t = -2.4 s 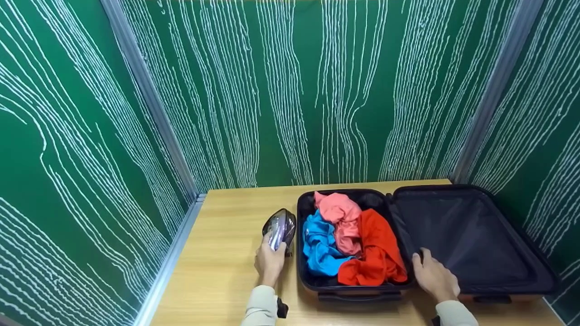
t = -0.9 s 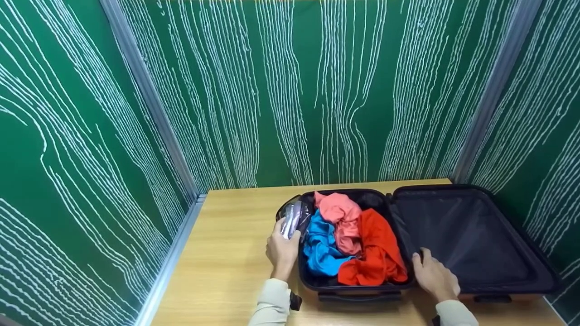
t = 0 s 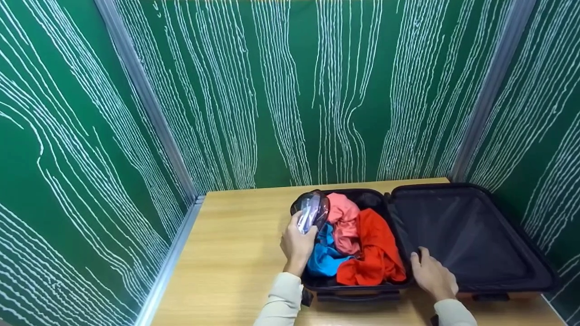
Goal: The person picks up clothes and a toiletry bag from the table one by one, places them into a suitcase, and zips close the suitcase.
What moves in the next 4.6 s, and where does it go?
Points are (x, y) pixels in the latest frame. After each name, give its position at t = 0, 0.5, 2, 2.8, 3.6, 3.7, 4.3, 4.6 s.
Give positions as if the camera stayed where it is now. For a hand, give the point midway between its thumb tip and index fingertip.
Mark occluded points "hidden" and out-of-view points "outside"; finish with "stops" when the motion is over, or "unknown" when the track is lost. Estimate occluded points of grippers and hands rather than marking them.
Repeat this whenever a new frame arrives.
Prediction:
clear toiletry bag with black trim: (310, 212) (326, 210) (343, 232) (342, 238) (340, 242) stops
left hand: (320, 216) (334, 214) (357, 237) (361, 250) (362, 255) (362, 254) (360, 251) (337, 244)

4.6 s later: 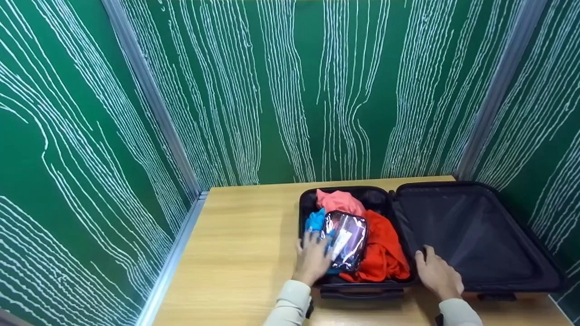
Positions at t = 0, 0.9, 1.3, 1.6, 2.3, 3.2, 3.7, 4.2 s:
left hand: (340, 241) (320, 251) stops
right hand: (431, 245) (437, 251) (442, 257) (460, 264) (499, 293) (489, 290) (490, 289) (497, 281)

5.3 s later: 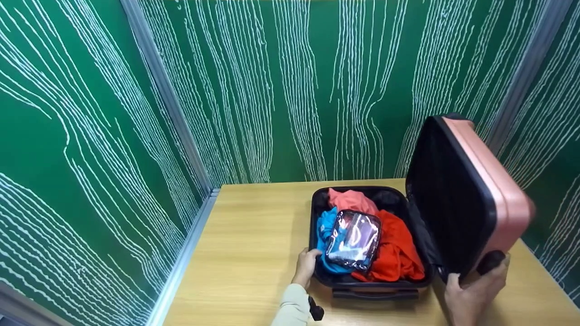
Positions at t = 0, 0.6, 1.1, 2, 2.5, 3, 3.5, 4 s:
pink hard-shell suitcase: (421, 222) (409, 221) (390, 225) (374, 227) stops
left hand: (333, 249) (333, 250) (332, 249) (331, 247) (328, 243) (322, 244) (327, 245) unknown
right hand: (492, 262) (477, 261) (457, 261) (413, 262) (413, 263) (430, 268) stops

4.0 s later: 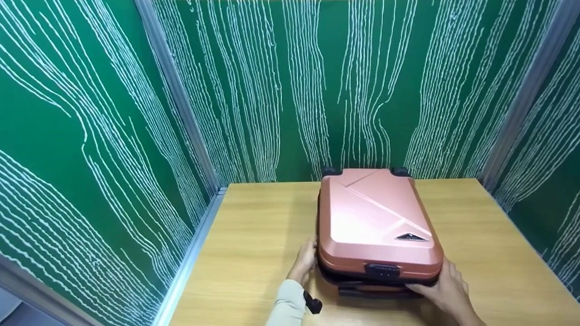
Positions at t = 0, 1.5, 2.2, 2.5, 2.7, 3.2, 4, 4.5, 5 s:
right hand: (437, 268) (458, 278) (459, 269) (459, 268) (459, 268) (453, 266) (453, 286) (449, 290) (445, 291)

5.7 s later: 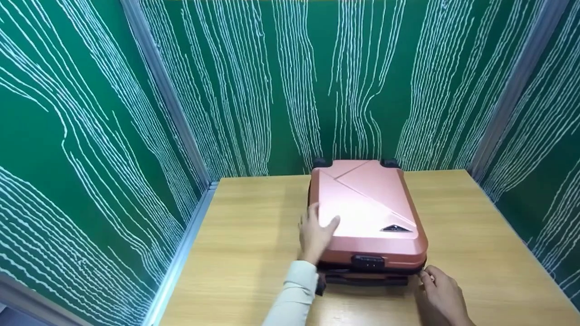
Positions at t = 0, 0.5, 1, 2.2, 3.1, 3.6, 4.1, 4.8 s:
pink hard-shell suitcase: (365, 220) (364, 220) (354, 223) stops
left hand: (344, 210) (331, 220) (331, 234) (316, 234) (312, 233) (313, 239) (324, 243) (324, 239)
right hand: (433, 274) (433, 271) (435, 252) (434, 250) (437, 254) (435, 252) (438, 238) (436, 252)

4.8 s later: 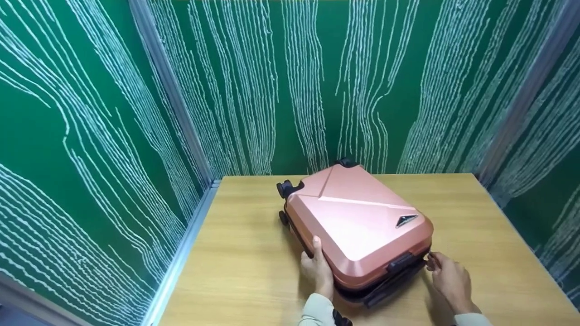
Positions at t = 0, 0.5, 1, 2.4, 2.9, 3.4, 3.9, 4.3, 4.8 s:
left hand: (328, 242) (325, 240) (325, 239) (389, 303) (383, 261) (397, 258) (405, 251) stops
right hand: (443, 258) (441, 264) (412, 283) (438, 254) (438, 254) (438, 251) (446, 261) (450, 273) (451, 286)

